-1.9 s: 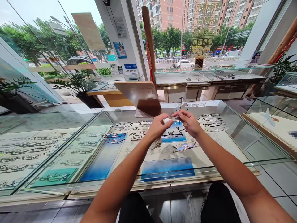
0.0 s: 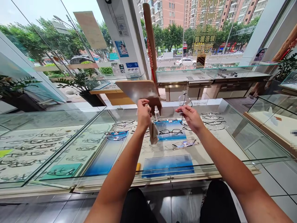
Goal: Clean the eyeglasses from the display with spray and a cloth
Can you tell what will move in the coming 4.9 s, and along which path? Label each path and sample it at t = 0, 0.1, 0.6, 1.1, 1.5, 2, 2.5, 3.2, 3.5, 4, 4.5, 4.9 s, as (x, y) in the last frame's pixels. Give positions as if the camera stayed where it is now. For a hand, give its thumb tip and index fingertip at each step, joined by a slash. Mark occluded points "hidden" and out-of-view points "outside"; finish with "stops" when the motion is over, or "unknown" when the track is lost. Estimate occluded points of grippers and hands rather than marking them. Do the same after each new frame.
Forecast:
black half-rim eyeglasses: (184, 107) (183, 108) (180, 111) (180, 112) (182, 110) (180, 111) (172, 107) (181, 73) (179, 74) (178, 75) (176, 76) (165, 76)
beige cleaning cloth: (153, 130) (156, 127) (163, 125) (168, 130) (172, 131) (174, 132) (172, 128) (178, 109) (177, 105) (177, 109) (173, 102) (164, 105)
left hand: (150, 108)/(148, 103) (154, 109)/(151, 103) (166, 109)/(160, 109) (169, 111)/(166, 112) (168, 108)/(171, 115) (176, 118)/(174, 123) (172, 111)/(170, 114) (184, 82)/(181, 87) (185, 92)/(181, 88) (178, 84)/(180, 81) (177, 85)/(178, 86) (166, 78)/(167, 84)
right hand: (182, 108)/(179, 111) (181, 108)/(178, 112) (177, 114)/(173, 117) (179, 112)/(176, 113) (181, 110)/(177, 112) (179, 112)/(175, 116) (175, 117)/(175, 118) (183, 71)/(179, 77) (179, 74)/(176, 81) (176, 77)/(172, 82) (180, 76)/(175, 77) (170, 90)/(169, 87)

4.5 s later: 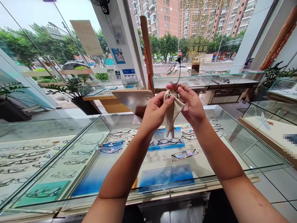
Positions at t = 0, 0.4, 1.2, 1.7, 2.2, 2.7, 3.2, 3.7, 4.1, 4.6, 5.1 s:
black half-rim eyeglasses: (174, 88) (163, 87) (176, 87) (177, 87) (175, 88) (176, 91) (177, 91) (169, 101) (172, 98) (170, 101) (169, 102)
beige cleaning cloth: (172, 113) (163, 116) (175, 121) (176, 121) (174, 121) (173, 122) (169, 121) (159, 119) (165, 112) (162, 122) (163, 124)
left hand: (176, 97)/(176, 97) (164, 89)/(165, 95) (178, 98)/(175, 101) (175, 95)/(175, 101) (175, 96)/(175, 95) (180, 102)/(179, 100) (164, 91)/(167, 101) (159, 88)/(160, 95) (171, 98)/(167, 93) (161, 89)/(163, 99) (168, 94)/(161, 104)
right hand: (178, 88)/(173, 88) (169, 101)/(168, 98) (175, 89)/(174, 92) (177, 88)/(173, 91) (173, 90)/(168, 92) (176, 88)/(173, 91) (177, 93)/(175, 98) (169, 103)/(168, 108) (168, 101)/(175, 108) (168, 105)/(172, 110) (168, 111)/(169, 116)

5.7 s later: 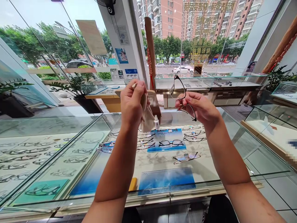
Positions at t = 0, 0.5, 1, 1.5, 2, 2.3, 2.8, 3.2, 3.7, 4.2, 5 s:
black half-rim eyeglasses: (183, 99) (181, 103) (180, 96) (166, 80) (167, 80) (167, 82) (166, 83) (169, 82) (169, 84) (170, 83) (170, 81)
beige cleaning cloth: (147, 116) (152, 105) (147, 101) (135, 98) (137, 96) (138, 97) (148, 120) (148, 120) (142, 99) stops
left hand: (147, 82)/(145, 95) (177, 112)/(169, 82) (173, 103)/(162, 79) (160, 94)/(141, 71) (158, 91)/(142, 76) (160, 91)/(144, 78) (159, 93)/(143, 80) (161, 92)/(147, 80) (165, 93)/(147, 80) (163, 91)/(150, 78) (165, 91)/(149, 75)
right hand: (185, 98)/(185, 105) (182, 100)/(185, 108) (199, 85)/(203, 91) (193, 89)/(197, 77) (184, 92)/(190, 77) (183, 91)/(190, 80) (183, 91)/(189, 80) (186, 89)/(193, 78) (182, 93)/(188, 82) (184, 92)/(191, 80) (185, 92)/(195, 76)

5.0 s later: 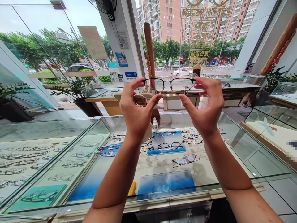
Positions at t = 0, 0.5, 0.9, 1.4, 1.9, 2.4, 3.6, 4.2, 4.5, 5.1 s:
black half-rim eyeglasses: (168, 85) (168, 85) (166, 83) (169, 85) (173, 87) (173, 87) (172, 90) stops
beige cleaning cloth: (141, 102) (141, 102) (141, 102) (141, 104) (144, 105) (144, 105) (157, 123) (155, 123) (155, 123) (152, 113)
left hand: (163, 94)/(147, 79) (163, 94)/(146, 81) (161, 93)/(146, 80) (162, 94)/(145, 76) (164, 97)/(146, 79) (167, 98)/(147, 81) (166, 96)/(147, 86) (171, 99)/(146, 87) (169, 99)/(146, 88) (173, 99)/(148, 87)
right hand: (182, 95)/(192, 79) (183, 94)/(188, 80) (188, 93)/(190, 76) (197, 90)/(192, 77) (201, 85)/(194, 79) (200, 85)/(192, 81) (198, 85)/(195, 85) (195, 85)/(194, 87) stops

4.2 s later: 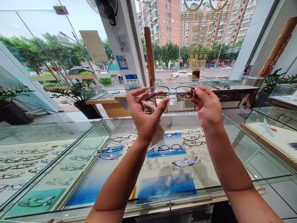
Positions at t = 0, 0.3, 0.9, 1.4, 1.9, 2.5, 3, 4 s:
black half-rim eyeglasses: (172, 92) (172, 92) (173, 93) (171, 93) (171, 90) (176, 99) (179, 95) (168, 139)
beige cleaning cloth: (155, 125) (156, 125) (153, 115) (157, 126) (158, 127) (155, 141) (158, 137) (161, 133)
left hand: (171, 101)/(147, 89) (169, 102)/(147, 91) (173, 101)/(148, 90) (168, 100)/(148, 89) (164, 96)/(149, 89) (168, 96)/(171, 105) unknown
right hand: (195, 88)/(193, 90) (195, 88)/(193, 90) (193, 89)/(191, 91) (195, 88)/(193, 91) (200, 87)/(193, 88) (178, 105)/(177, 104) (183, 103)/(181, 103) (174, 138)/(171, 141)

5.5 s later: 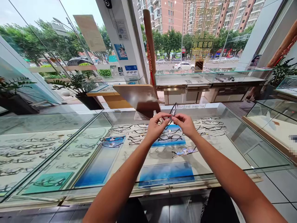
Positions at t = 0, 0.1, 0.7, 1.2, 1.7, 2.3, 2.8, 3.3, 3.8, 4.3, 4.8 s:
beige cleaning cloth: (161, 122) (160, 121) (161, 125) (161, 124) (162, 124) (158, 121) (163, 123) (156, 132) (154, 133) (150, 132) (153, 139)
small white spray bottle: (155, 114) (155, 114) (155, 114) (155, 114) (155, 114) hidden hidden (155, 116) (155, 116) (147, 113) (153, 117)
dark thin-framed eyeglasses: (171, 116) (171, 116) (172, 119) (171, 117) (173, 117) (167, 114) (173, 117) (177, 115) (177, 115) (180, 113) (178, 115)
left hand: (170, 119)/(171, 117) (171, 119)/(169, 116) (174, 125)/(172, 120) (174, 124)/(171, 120) (175, 124)/(172, 120) (170, 117)/(166, 114) (175, 123)/(166, 116) (163, 113)/(149, 110) (163, 114)/(159, 116) (149, 105)/(150, 112) (157, 114)/(158, 114)
right hand: (171, 118)/(173, 121) (172, 118)/(173, 121) (174, 117)/(174, 121) (182, 112)/(181, 115) (178, 116)/(186, 104) (183, 121)/(179, 110) (172, 118)/(169, 119) (176, 114)/(174, 116) stops

